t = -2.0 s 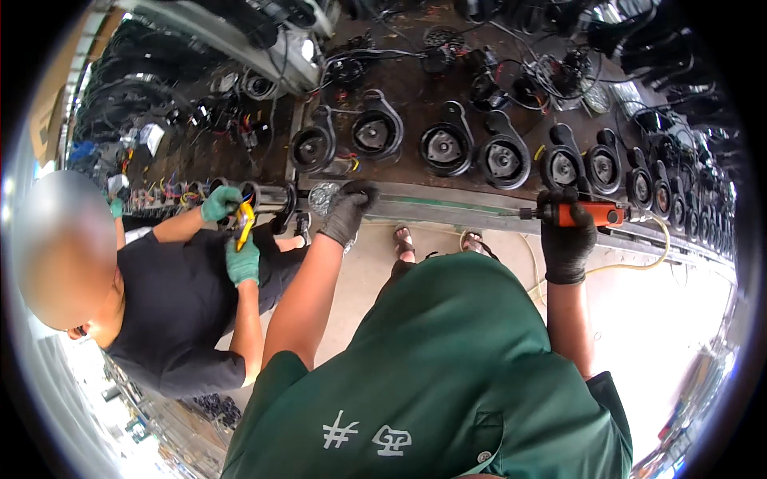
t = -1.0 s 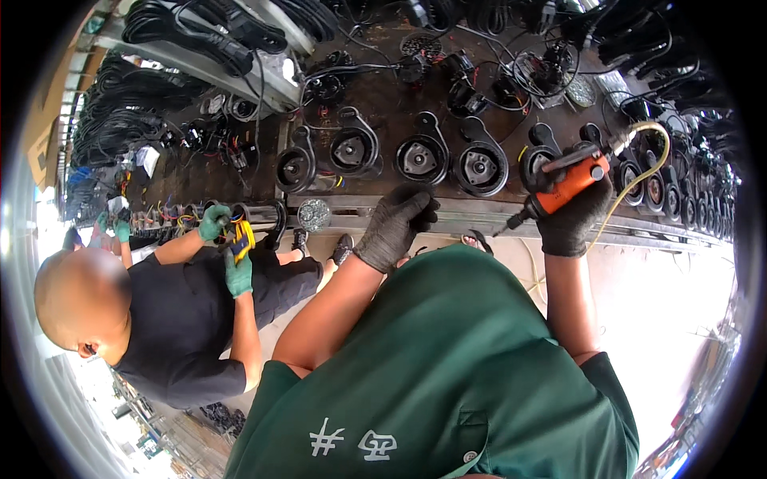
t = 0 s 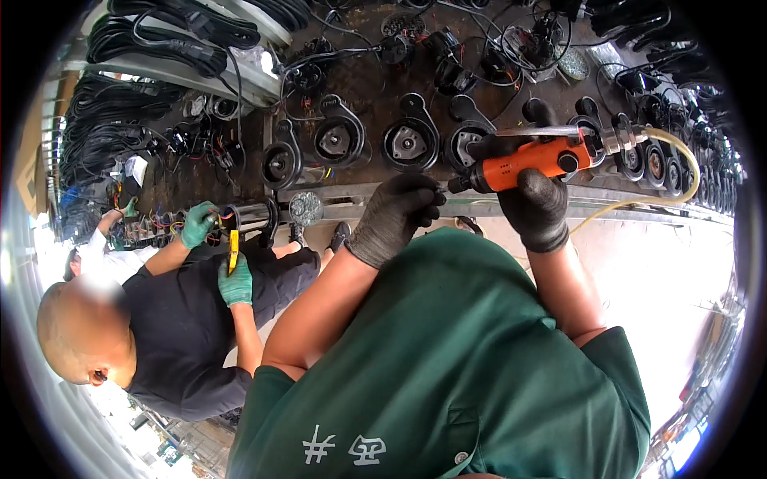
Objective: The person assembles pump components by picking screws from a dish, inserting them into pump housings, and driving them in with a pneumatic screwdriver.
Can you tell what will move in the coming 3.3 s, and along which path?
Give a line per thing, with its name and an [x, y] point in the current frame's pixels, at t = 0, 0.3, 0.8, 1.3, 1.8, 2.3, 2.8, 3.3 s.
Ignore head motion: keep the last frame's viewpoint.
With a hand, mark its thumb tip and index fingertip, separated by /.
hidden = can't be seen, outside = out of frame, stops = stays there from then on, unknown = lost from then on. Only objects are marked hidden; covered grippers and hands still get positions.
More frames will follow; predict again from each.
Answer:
orange pneumatic screwdriver: [533, 162] [532, 150] [534, 154] [525, 152] [517, 145] [472, 136] [429, 141] [435, 131]
left hand: [428, 194]/[432, 188] [430, 195]/[433, 189] [413, 151]/[414, 133] [404, 156]/[415, 131] [406, 156]/[414, 133] [406, 156]/[414, 134] [414, 144]/[421, 126] [411, 145]/[413, 135]
right hand: [538, 173]/[523, 111] [534, 168]/[511, 106] [563, 149]/[542, 113] [541, 151]/[522, 106] [492, 152]/[490, 113] [436, 147]/[439, 123] [404, 157]/[403, 132] [408, 147]/[406, 125]

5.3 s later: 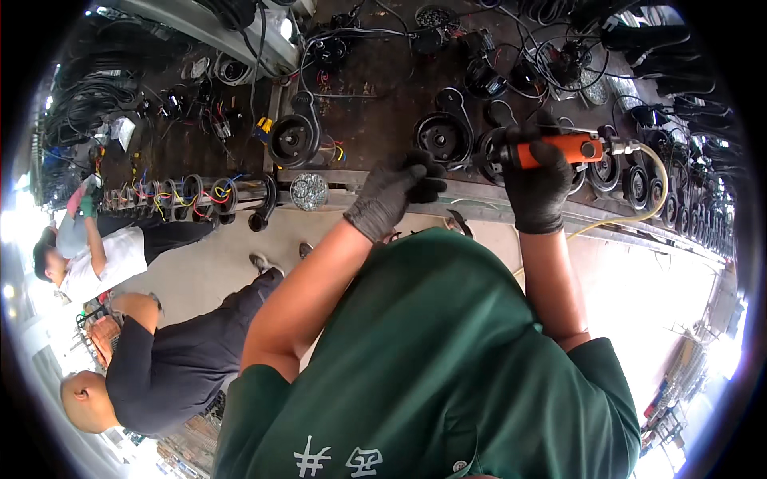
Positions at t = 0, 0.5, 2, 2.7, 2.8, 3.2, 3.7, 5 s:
orange pneumatic screwdriver: [558, 150] [560, 146] [491, 103] [484, 97] [482, 91] [491, 92] [553, 135] [541, 135]
small round dish of silver screws: [309, 190] [309, 190] [309, 190] [309, 190] [309, 190] [309, 191] [343, 193] [375, 177]
left hand: [425, 165]/[430, 158] [443, 168]/[451, 165] [441, 128]/[432, 111] [441, 127]/[433, 107] [440, 124]/[431, 106] [353, 183]/[345, 179] [371, 179]/[365, 180] [383, 186]/[380, 176]
right hand: [544, 150]/[537, 116] [545, 144]/[542, 111] [454, 118]/[460, 102] [452, 110]/[455, 95] [448, 106]/[453, 91] [455, 107]/[457, 84] [530, 134]/[526, 103] [506, 141]/[506, 124]

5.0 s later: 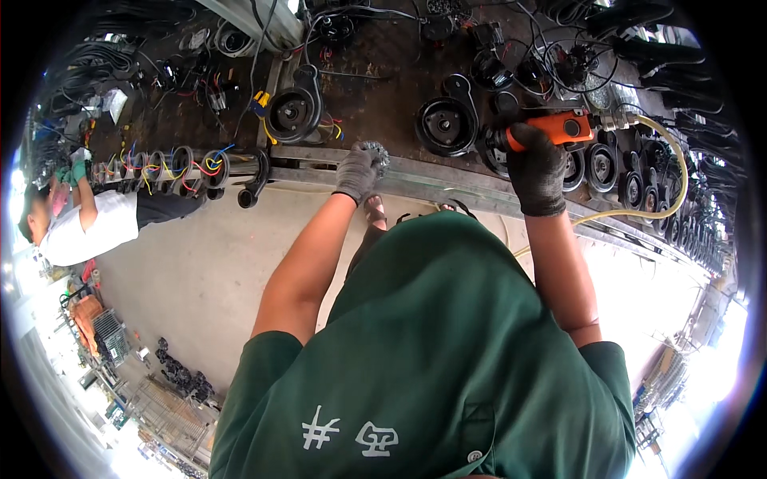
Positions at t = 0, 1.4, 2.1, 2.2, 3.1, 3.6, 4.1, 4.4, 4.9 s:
orange pneumatic screwdriver: [550, 129] [544, 118] [465, 108] [459, 99] [459, 87] [521, 99] [514, 95] [506, 99] [501, 87]
left hand: [380, 168]/[377, 158] [427, 134]/[429, 114] [439, 134]/[429, 123] [439, 132]/[431, 122] [441, 126]/[432, 115] [439, 130]/[428, 114] stops
right hand: [514, 132]/[515, 115] [525, 112]/[518, 89] [432, 120]/[436, 96] [422, 118]/[430, 101] [426, 106]/[435, 87] [491, 96]/[496, 87] [475, 97]/[480, 79] [473, 103]/[476, 81] [461, 99]/[469, 77]

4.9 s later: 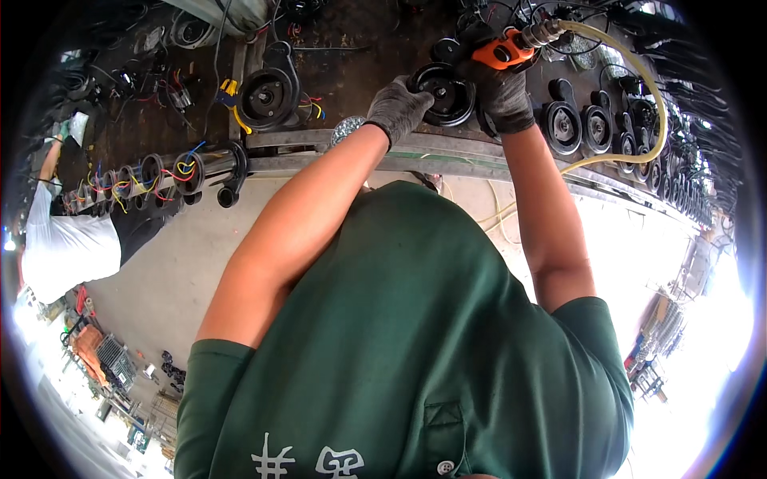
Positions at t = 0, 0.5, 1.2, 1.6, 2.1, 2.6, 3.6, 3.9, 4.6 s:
orange pneumatic screwdriver: [501, 51] [517, 56] [513, 95] [509, 93] [487, 89] [610, 162] [608, 203] [609, 197] [625, 194]
left hand: [428, 98]/[411, 84] [428, 94]/[411, 81] [430, 96]/[414, 83] [429, 96]/[413, 82] [426, 94]/[411, 82] [404, 100]/[392, 98] [359, 152]/[357, 140] [394, 150]/[401, 139] [384, 140]/[385, 132]
right hand: [457, 65]/[465, 41] [472, 64]/[477, 40] [470, 100]/[477, 71] [468, 99]/[466, 84] [445, 102]/[449, 75] [589, 157]/[598, 116] [603, 202]/[602, 175] [602, 199]/[600, 170] [616, 198]/[617, 165]

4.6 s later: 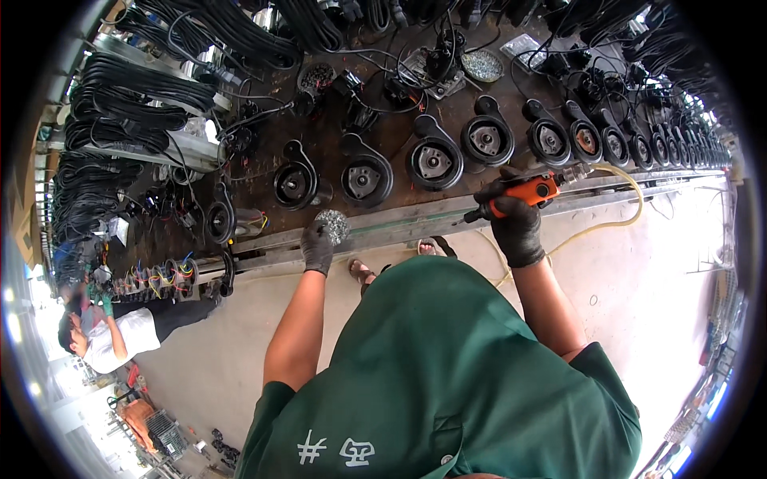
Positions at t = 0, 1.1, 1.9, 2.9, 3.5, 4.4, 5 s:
orange pneumatic screwdriver: [523, 195] [490, 188] [492, 182] [434, 150] [395, 173] [393, 155] [396, 154]
left hand: [329, 226]/[330, 220] [393, 221]/[400, 216] [371, 186]/[381, 164] [376, 185]/[373, 170] [374, 181]/[373, 170] [378, 176]/[376, 170] [384, 176]/[379, 169]
right hand: [505, 205]/[500, 169] [474, 192]/[465, 174] [481, 183]/[472, 166] [403, 165]/[405, 137] [376, 194]/[366, 171] [371, 177]/[367, 156] [371, 176]/[371, 157]

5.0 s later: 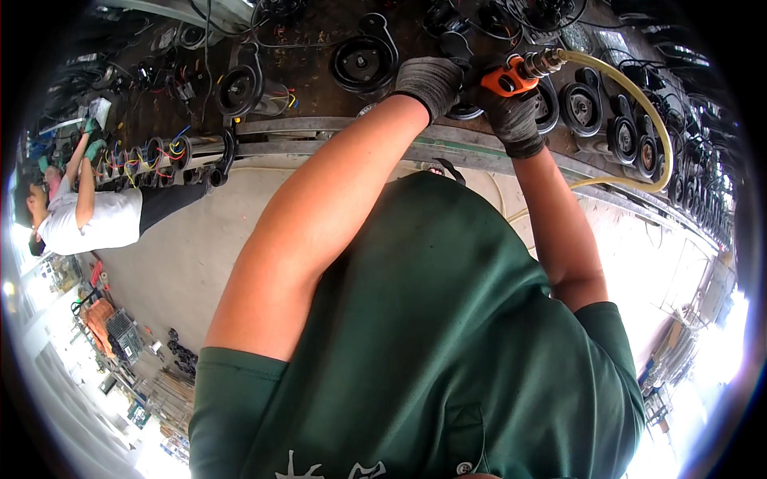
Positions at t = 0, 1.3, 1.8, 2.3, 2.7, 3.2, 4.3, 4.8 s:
orange pneumatic screwdriver: [508, 78] [571, 162] [569, 137] [576, 146] [582, 162] [571, 142] [578, 110] [539, 108]
left hand: [460, 92]/[452, 81] [384, 129]/[383, 121] [419, 123]/[427, 123] [453, 137]/[464, 139] [454, 148]/[467, 139] [454, 133]/[464, 126] [458, 94]/[460, 97] [453, 49]/[465, 51]
right hand: [468, 89]/[475, 68] [546, 167]/[557, 135] [556, 148]/[563, 111] [569, 148]/[575, 114] [567, 163]/[577, 127] [562, 143]/[564, 105] [572, 106]/[575, 76] [495, 95]/[516, 73]

